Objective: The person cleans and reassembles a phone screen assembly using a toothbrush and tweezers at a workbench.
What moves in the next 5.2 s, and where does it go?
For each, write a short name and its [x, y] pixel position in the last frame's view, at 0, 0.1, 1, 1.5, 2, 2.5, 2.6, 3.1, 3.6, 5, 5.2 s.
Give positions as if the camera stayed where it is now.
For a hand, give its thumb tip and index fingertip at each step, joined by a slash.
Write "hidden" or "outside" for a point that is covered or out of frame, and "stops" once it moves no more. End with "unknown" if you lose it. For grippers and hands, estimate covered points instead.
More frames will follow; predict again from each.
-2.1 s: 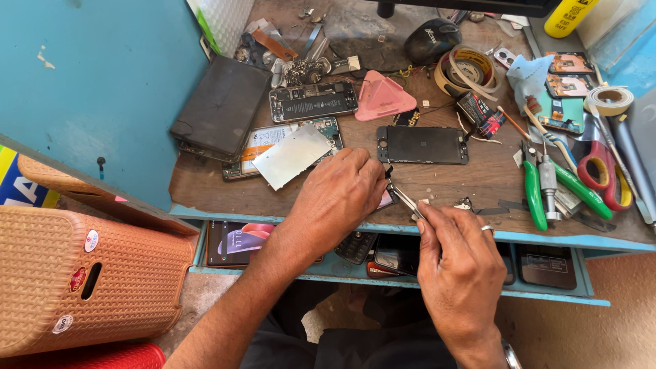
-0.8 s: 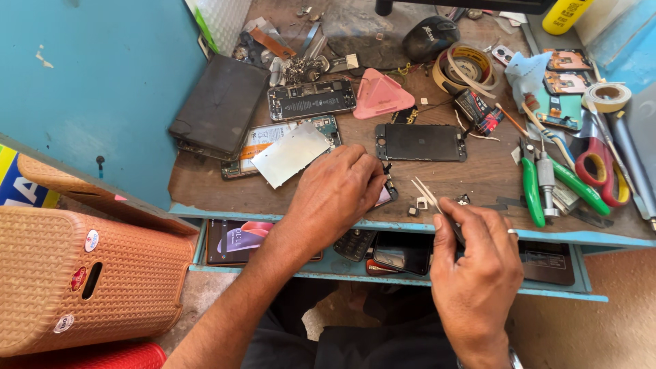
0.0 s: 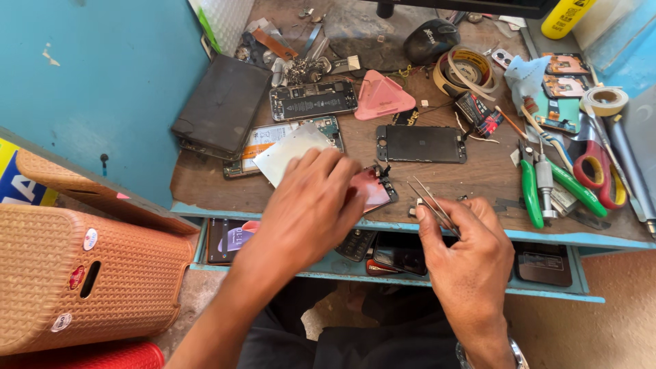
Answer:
metal tweezers: [433, 203] [433, 206] [386, 164] [385, 172] [377, 183] [386, 187] [386, 189] [384, 191] [392, 189] [408, 178] [409, 178]
red-backed phone screen assembly: [366, 194] [353, 199] [359, 205] [367, 227] [369, 231] [370, 231] [371, 231] [369, 230] [368, 230] [337, 219] [331, 215]
small black flex cable: [382, 172] [383, 174] [360, 163] [365, 182] [362, 192] [363, 196] [363, 197] [363, 197] [367, 192] [386, 197] [386, 196]
left hand: [361, 200]/[354, 174] [348, 227]/[340, 184] [375, 231]/[332, 193] [360, 251]/[339, 239] [364, 258]/[343, 246] [364, 259]/[341, 248] [363, 259]/[341, 248] [365, 262]/[342, 216] [367, 242]/[351, 186] [337, 231]/[302, 192] [332, 226]/[296, 189]
right hand: [420, 210]/[432, 198] [420, 212]/[433, 200] [386, 173]/[386, 161] [385, 185]/[381, 170] [381, 196]/[377, 179] [387, 197]/[386, 180] [387, 197]/[385, 179] [385, 201]/[383, 180] [387, 198]/[389, 185] [409, 196]/[416, 185] [408, 196]/[414, 186]

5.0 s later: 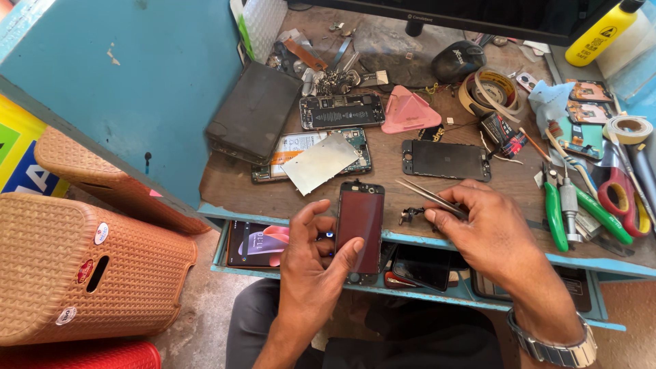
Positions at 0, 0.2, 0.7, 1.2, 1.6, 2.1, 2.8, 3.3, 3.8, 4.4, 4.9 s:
metal tweezers: [433, 197] [434, 197] [483, 173] [555, 177] [545, 184] [533, 194] stops
red-backed phone screen assembly: [360, 232] [354, 227] [352, 226] [351, 224] [352, 225] [352, 208] [360, 197] [361, 198] [353, 197] stops
black phone screen assembly: [446, 161] [446, 161] [446, 161] [446, 161] [446, 161] [448, 153] [448, 153] [446, 153] [444, 151] [457, 134] [463, 247]
left hand: [359, 244]/[326, 202] [354, 239]/[320, 198] [352, 235]/[319, 195] [350, 234]/[317, 195] [349, 233]/[318, 196] [347, 217]/[316, 187] [356, 197]/[340, 181] [359, 228]/[349, 181] [343, 225]/[337, 166] [351, 228]/[339, 171] [413, 331]/[399, 264]
right hand: [431, 214]/[438, 204] [430, 215]/[436, 205] [487, 194]/[496, 175] [567, 197]/[568, 187] [470, 185]/[472, 141] [458, 177]/[449, 123] [458, 179]/[442, 129] [455, 178]/[441, 131] [456, 173]/[439, 128] [458, 141]/[468, 120] [477, 256]/[468, 243]

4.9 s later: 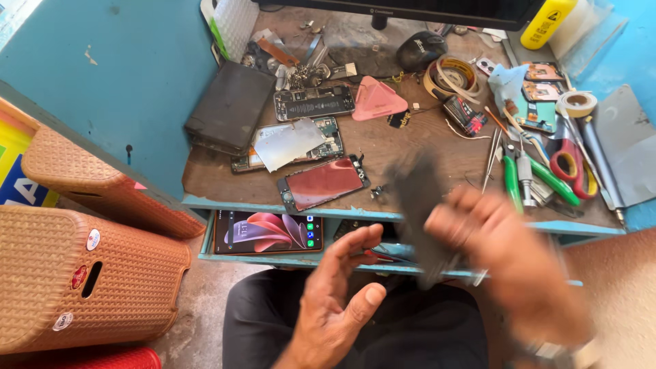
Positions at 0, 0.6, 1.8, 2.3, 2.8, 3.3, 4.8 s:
black phone screen assembly: [422, 213] [355, 298] [353, 275] [359, 285] [335, 281] [335, 280] [366, 336]
white and blue toothbrush: hidden hidden hidden [455, 309] [460, 323] [416, 312] [439, 360]
left hand: [381, 292]/[367, 234] [335, 283]/[363, 253] [348, 280]/[363, 234] [353, 291]/[368, 246] [329, 287]/[346, 240] [334, 287]/[346, 244] [368, 349]/[372, 287]
right hand: [438, 222]/[431, 212] [571, 188]/[571, 187] [590, 201]/[611, 193] [444, 308]/[460, 304] [445, 324]/[463, 316] [406, 311]/[414, 311] [428, 356]/[443, 365]

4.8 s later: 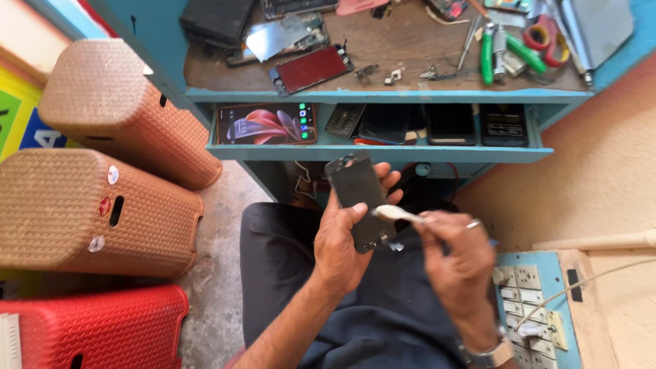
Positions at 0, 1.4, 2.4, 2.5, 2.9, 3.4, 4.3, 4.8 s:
black phone screen assembly: [361, 201] [358, 203] [366, 188] [363, 186] [357, 182] [358, 182] [355, 183] [352, 181]
white and blue toothbrush: [428, 222] [417, 239] [425, 220] [437, 213] [464, 205] [413, 213] [431, 209] [434, 213]
left hand: [362, 208]/[364, 160] [346, 195]/[354, 165] [353, 169]/[369, 147] [351, 169]/[368, 147] [345, 165]/[365, 145] [347, 165]/[368, 146] [346, 165]/[366, 148] [341, 161]/[362, 147]
right hand: [420, 223]/[432, 224] [415, 247]/[417, 233] [426, 226]/[418, 213] [436, 217]/[427, 206] [457, 209]/[449, 197] [414, 221]/[408, 209] [425, 218]/[421, 205] [431, 217]/[428, 206]

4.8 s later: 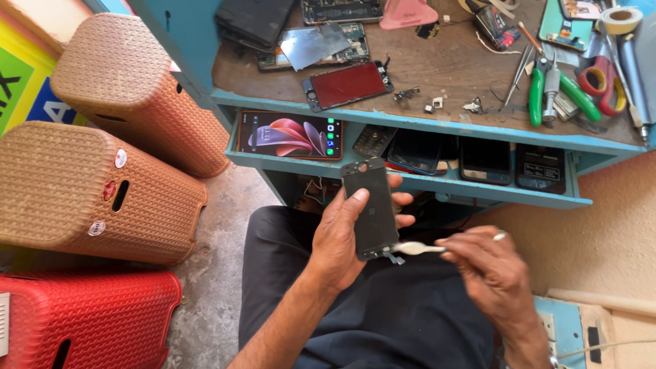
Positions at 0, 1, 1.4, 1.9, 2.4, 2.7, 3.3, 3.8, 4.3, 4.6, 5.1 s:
black phone screen assembly: [370, 209] [371, 212] [371, 210] [368, 210] [372, 210] [372, 212] [364, 208] [364, 211] [360, 209] [361, 210] [355, 208]
white and blue toothbrush: [451, 249] [446, 238] [478, 239] [433, 266] [425, 251] [412, 257] [455, 256] [444, 254] [435, 238] [447, 241] [432, 248]
left hand: [361, 189]/[384, 173] [365, 192]/[387, 173] [367, 192]/[387, 172] [360, 190]/[383, 170] [366, 193]/[388, 171] [367, 194]/[387, 171] [355, 194]/[376, 165] [359, 198]/[377, 163] [355, 188]/[377, 170] [353, 190]/[376, 171] [335, 185]/[368, 169]
right hand: [447, 253]/[445, 241] [437, 248]/[429, 237] [472, 242]/[470, 230] [429, 273]/[425, 259] [425, 258]/[419, 244] [419, 260]/[411, 247] [444, 260]/[443, 248] [435, 258]/[433, 245] [427, 245]/[418, 234] [433, 243]/[433, 233] [421, 252]/[419, 239]

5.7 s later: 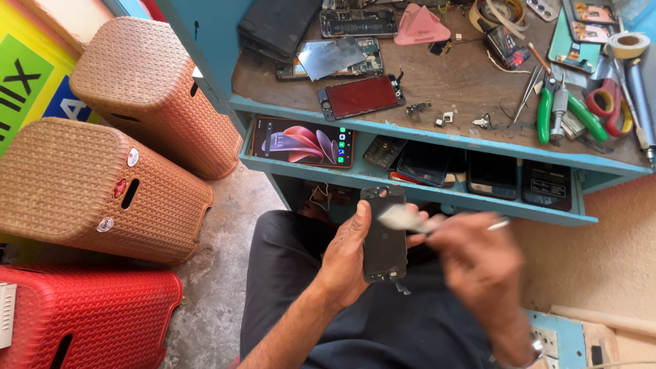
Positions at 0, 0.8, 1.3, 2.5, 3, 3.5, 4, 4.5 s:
black phone screen assembly: [384, 235] [394, 277] [412, 247] [378, 237] [374, 238] [379, 238] [378, 238] [322, 212]
white and blue toothbrush: [441, 230] [468, 263] [464, 288] [418, 302] [412, 276] [414, 242] [413, 241] [392, 214]
left hand: [358, 202]/[408, 205] [387, 228]/[418, 275] [390, 250]/[405, 205] [350, 215]/[387, 194] [341, 212]/[382, 188] [337, 213]/[389, 192] [336, 216]/[389, 193] [272, 190]/[323, 165]
right hand: [432, 234]/[433, 222] [436, 259]/[434, 245] [445, 268]/[437, 274] [416, 306]/[418, 280] [409, 283]/[415, 263] [409, 250]/[417, 234] [405, 252]/[409, 247] [398, 228]/[384, 211]

